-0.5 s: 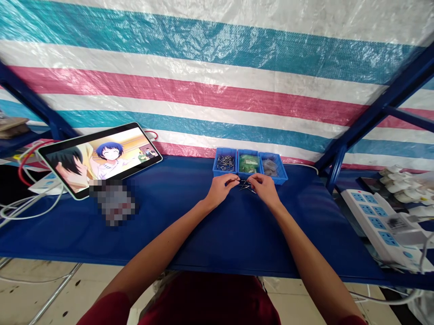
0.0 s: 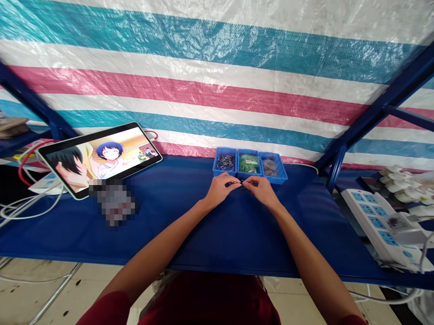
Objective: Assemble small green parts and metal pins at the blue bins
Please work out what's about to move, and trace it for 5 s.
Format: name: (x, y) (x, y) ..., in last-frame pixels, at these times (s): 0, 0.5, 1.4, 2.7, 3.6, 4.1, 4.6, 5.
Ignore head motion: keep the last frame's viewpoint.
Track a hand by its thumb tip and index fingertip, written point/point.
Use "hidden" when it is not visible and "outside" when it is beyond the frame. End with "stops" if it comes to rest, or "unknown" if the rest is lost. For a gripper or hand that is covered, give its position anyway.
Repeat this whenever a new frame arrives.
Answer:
left hand: (242, 184)/(241, 185) (232, 171)/(234, 169) (237, 176)/(241, 177) (239, 182)/(241, 181) (241, 181)/(242, 178) (232, 170)/(239, 164) (238, 179)/(239, 181) (241, 178)/(241, 179)
right hand: (243, 182)/(244, 186) (252, 189)/(254, 191) (249, 176)/(248, 180) (250, 176)/(248, 181) (242, 178)/(244, 185) (248, 181)/(247, 181) (245, 184)/(246, 187) (243, 182)/(244, 187)

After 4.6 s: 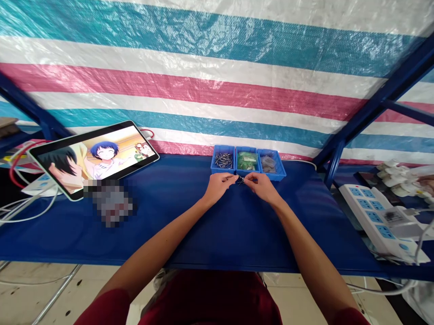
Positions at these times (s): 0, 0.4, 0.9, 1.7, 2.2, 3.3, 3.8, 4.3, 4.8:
left hand: (236, 177)/(237, 179) (239, 176)/(239, 177) (236, 178)/(240, 178) (238, 176)/(237, 175) (238, 178)/(240, 180) (234, 175)/(239, 173) (227, 172)/(233, 171) (232, 181)/(239, 181) (235, 184)/(240, 183)
right hand: (244, 182)/(245, 185) (241, 179)/(243, 185) (246, 175)/(244, 180) (247, 174)/(245, 179) (242, 176)/(243, 183) (245, 173)/(243, 177) (252, 184)/(249, 182) stops

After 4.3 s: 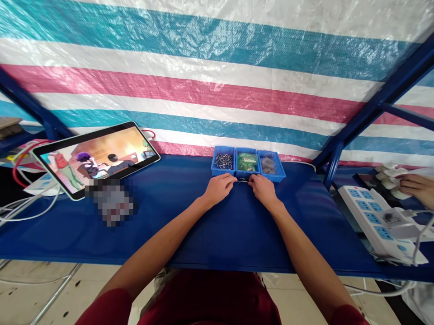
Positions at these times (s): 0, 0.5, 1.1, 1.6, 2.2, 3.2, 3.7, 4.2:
left hand: (232, 181)/(239, 182) (235, 185)/(240, 184) (238, 189)/(241, 188) (238, 180)/(239, 180) (238, 176)/(237, 174) (238, 180)/(242, 180) (236, 175)/(238, 174) (238, 184)/(243, 184)
right hand: (250, 182)/(249, 183) (251, 184)/(250, 183) (250, 181)/(250, 183) (247, 175)/(248, 176) (242, 177)/(244, 182) (242, 175)/(244, 183) (241, 177)/(242, 177) (247, 171)/(245, 176)

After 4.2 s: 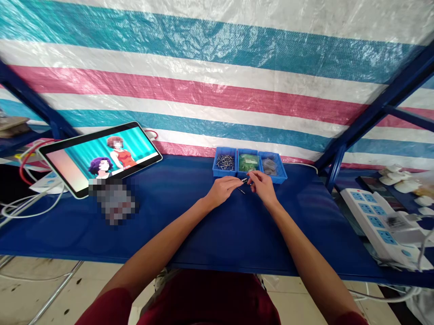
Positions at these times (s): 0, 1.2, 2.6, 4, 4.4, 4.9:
small metal pin: (242, 191) (242, 190) (244, 180) (243, 177) (244, 185) (242, 181)
left hand: (239, 185)/(244, 185) (229, 168)/(234, 162) (238, 182)/(242, 182) (237, 183)/(243, 181) (239, 188)/(246, 191) (239, 182)/(241, 179)
right hand: (249, 172)/(246, 177) (243, 188)/(246, 189) (249, 171)/(247, 180) (244, 176)/(244, 179) (243, 175)/(246, 188) (241, 178)/(245, 187)

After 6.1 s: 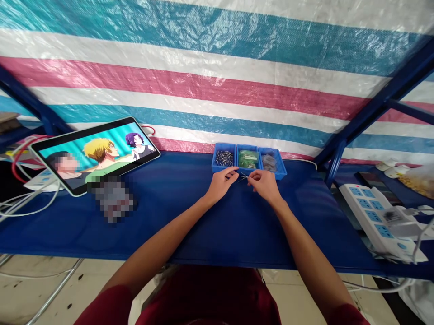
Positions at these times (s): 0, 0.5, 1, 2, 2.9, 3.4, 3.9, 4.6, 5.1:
left hand: (238, 175)/(240, 171) (240, 174)/(241, 173) (242, 173)/(240, 177) (240, 175)/(242, 174) (239, 174)/(240, 179) (239, 175)/(240, 175) (236, 172)/(239, 170) (240, 182)/(244, 182) (240, 180)/(242, 176)
right hand: (249, 179)/(248, 182) (245, 171)/(245, 180) (245, 171)/(245, 177) (248, 172)/(246, 173) (241, 176)/(242, 179) (243, 172)/(243, 181) (244, 173)/(245, 175) (252, 180)/(250, 179) (248, 180)/(248, 179)

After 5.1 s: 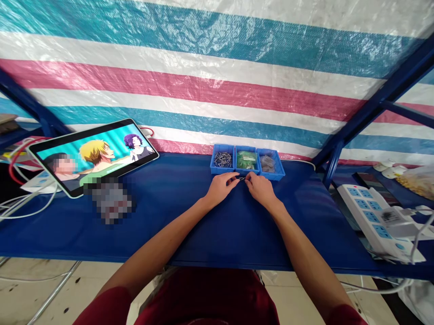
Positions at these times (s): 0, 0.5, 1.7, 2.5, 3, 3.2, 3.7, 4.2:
small metal pin: (243, 178) (237, 177) (238, 176) (238, 175) (240, 172) (237, 169) (239, 176) (239, 176)
right hand: (247, 181)/(247, 180) (241, 176)/(240, 180) (241, 173)/(240, 181) (241, 173)/(242, 178) (245, 170)/(243, 173) (246, 169)/(244, 173) (245, 170)/(242, 176) (239, 174)/(242, 181)

